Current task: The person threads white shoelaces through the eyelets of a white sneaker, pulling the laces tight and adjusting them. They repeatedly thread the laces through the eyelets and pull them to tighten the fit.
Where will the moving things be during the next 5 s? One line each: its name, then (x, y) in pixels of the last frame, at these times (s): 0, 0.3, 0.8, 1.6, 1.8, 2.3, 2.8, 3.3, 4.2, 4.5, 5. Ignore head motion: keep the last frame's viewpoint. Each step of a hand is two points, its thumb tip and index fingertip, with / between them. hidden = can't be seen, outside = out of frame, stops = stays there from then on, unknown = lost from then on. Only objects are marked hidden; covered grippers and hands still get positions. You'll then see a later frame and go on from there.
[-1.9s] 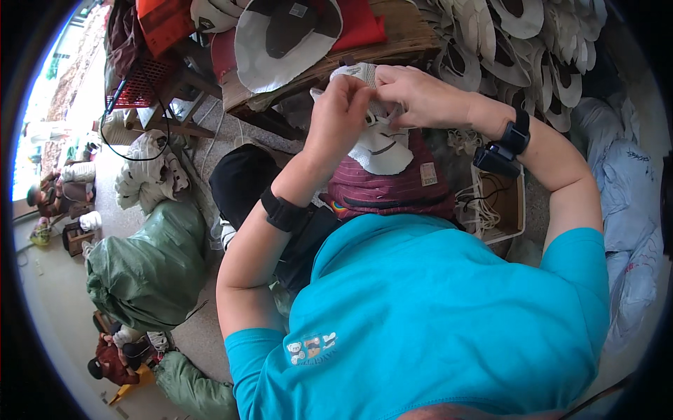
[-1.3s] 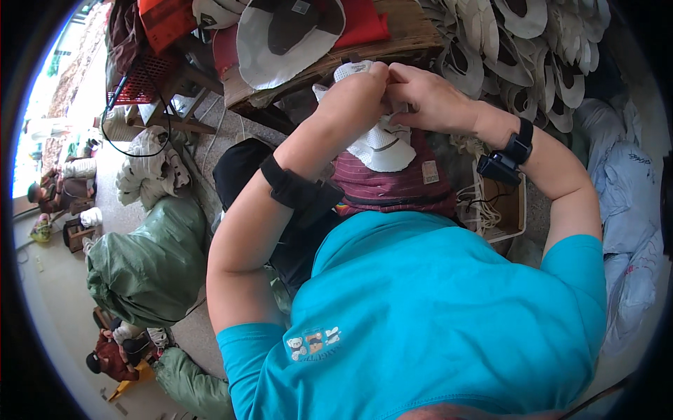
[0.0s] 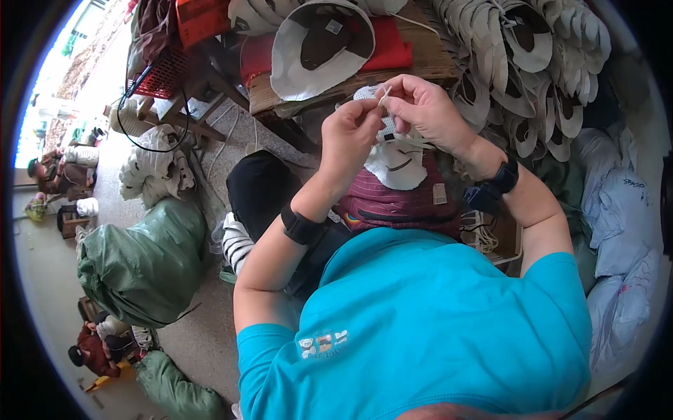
white sneaker upper: (391, 147) (392, 140) (395, 140) (385, 138) (386, 138) (384, 135) (386, 143) stops
white shoelace: (384, 98) (382, 92) (387, 37) (360, 89) (357, 87) (350, 76) (322, 94) (369, 134) (381, 133) stops
left hand: (379, 109)/(382, 105) (382, 115)/(388, 106) (376, 82)/(419, 94) (337, 46)/(372, 47) (322, 41)/(357, 35) outside (188, 59)/(215, 37) (179, 152)/(183, 150) (340, 125)/(350, 129) (357, 138)/(364, 148) (358, 143)/(355, 150)
right hand: (386, 98)/(379, 97) (390, 67)/(382, 66) outside (405, 133)/(399, 127) (415, 122)/(412, 112) (403, 180)/(400, 174) (378, 80)/(364, 85) (491, 80)/(483, 74) (415, 119)/(412, 123) (409, 129)/(411, 137) (408, 132)/(411, 125)

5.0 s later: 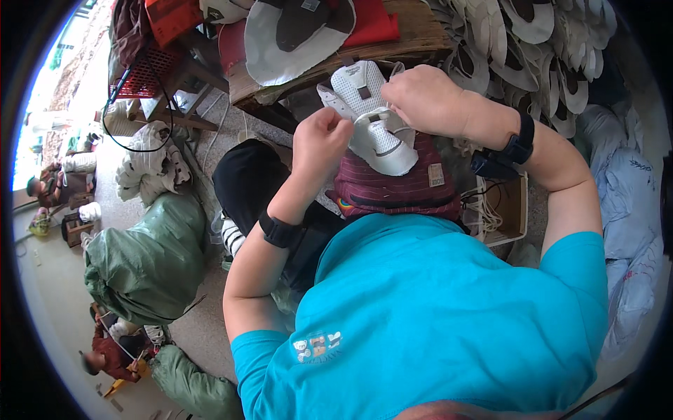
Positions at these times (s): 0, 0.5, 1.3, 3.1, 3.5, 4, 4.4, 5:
white shoelace: (368, 114) (369, 114) (369, 96) (379, 88) (339, 99) (359, 101) (361, 107) (370, 108)
left hand: (345, 124)/(342, 131) (337, 122)/(343, 102) (358, 84)/(359, 97) (248, 32)/(277, 25) (184, 89)/(197, 82) (139, 139)/(146, 132) (133, 168)/(138, 158) (326, 105)/(340, 111)
right hand: (399, 109)/(402, 102) (406, 110)/(394, 92) (375, 92)/(382, 98) unknown

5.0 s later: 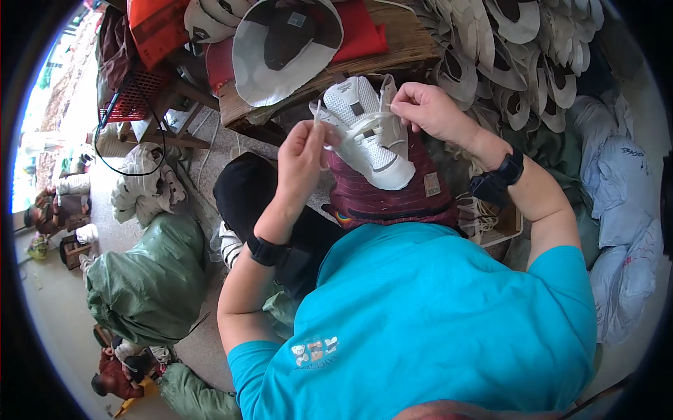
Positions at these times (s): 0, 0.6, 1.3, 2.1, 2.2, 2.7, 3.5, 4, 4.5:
white sneaker upper: (367, 132) (367, 135) (368, 134) (381, 142) (380, 145) (366, 138) (376, 132) (376, 129) (369, 137)
left hand: (318, 123)/(332, 127) (332, 129)/(339, 143) (336, 126)/(333, 113) (383, 116)/(375, 113) (387, 123)/(380, 123) (341, 106)/(346, 111) (352, 110)/(359, 113) (350, 105)/(356, 105) (351, 109)/(356, 112)
right hand: (392, 105)/(394, 109) (393, 112)/(388, 98) (396, 105)/(386, 94) (385, 97)/(395, 95) (394, 99)/(400, 97) (360, 98)/(361, 100) (383, 97)/(376, 90) (385, 92)/(380, 86) (380, 107)/(378, 101)

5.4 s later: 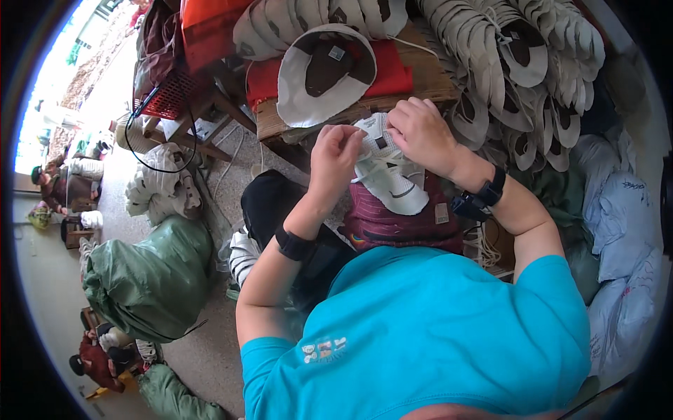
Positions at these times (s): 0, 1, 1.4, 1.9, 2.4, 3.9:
white sneaker upper: (387, 168) (391, 171) (391, 172) (387, 168) (386, 172) (396, 144)
white shoelace: (379, 160) (384, 161) (385, 161) (380, 160) (378, 160) (395, 152)
left hand: (358, 134)/(357, 135) (369, 151)/(362, 148) (373, 151)/(369, 146) (350, 141)/(349, 137) (334, 145)/(344, 129) (375, 147)/(372, 145)
right hand: (394, 131)/(395, 125) (387, 137)/(381, 132) (394, 136)/(393, 132) (389, 140)/(386, 132) (370, 137)/(365, 134) (378, 206)/(377, 205)

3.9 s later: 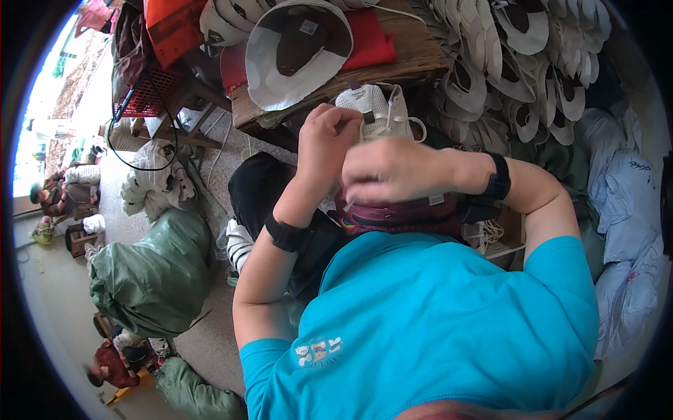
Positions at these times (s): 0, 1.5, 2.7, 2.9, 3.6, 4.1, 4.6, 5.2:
white sneaker upper: (379, 121) (380, 143) (385, 146) (385, 149) (387, 149) (390, 139) (396, 144) (375, 140)
white shoelace: (379, 129) (382, 130) (385, 133) (389, 135) (396, 137) (395, 124) (402, 132) (381, 105)
left hand: (356, 125)/(354, 123) (362, 110)/(357, 97) (370, 116)/(365, 114) (378, 121)/(367, 115) (382, 122)/(368, 111) (385, 119)/(375, 115) (385, 123)/(378, 115) (338, 126)/(331, 117)
right hand: (360, 191)/(360, 190) (389, 108)/(387, 100) (389, 112)/(387, 104) (394, 110)/(389, 101) (390, 106)/(389, 100) (392, 101)/(392, 96) (394, 104)/(394, 100) (423, 81)/(420, 70)

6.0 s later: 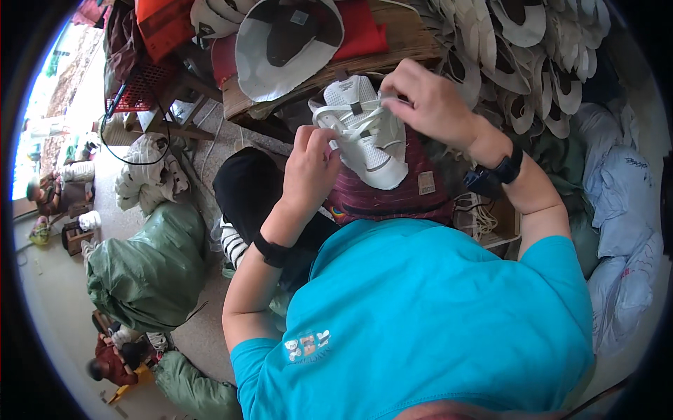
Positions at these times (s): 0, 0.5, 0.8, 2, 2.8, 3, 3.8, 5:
left hand: (337, 151)/(335, 138) (341, 149)/(338, 137) (346, 155)/(340, 142) (340, 131)/(330, 136) (332, 116)/(325, 114) (334, 117)/(330, 113) (317, 142)/(315, 139) (329, 136)/(327, 136)
right hand: (394, 102)/(394, 89) (378, 111)/(379, 110) (387, 111)/(391, 111) (376, 94)/(375, 91) (385, 116)/(383, 107) (387, 128)/(388, 133) (369, 105)/(372, 98) (372, 102)/(373, 95)

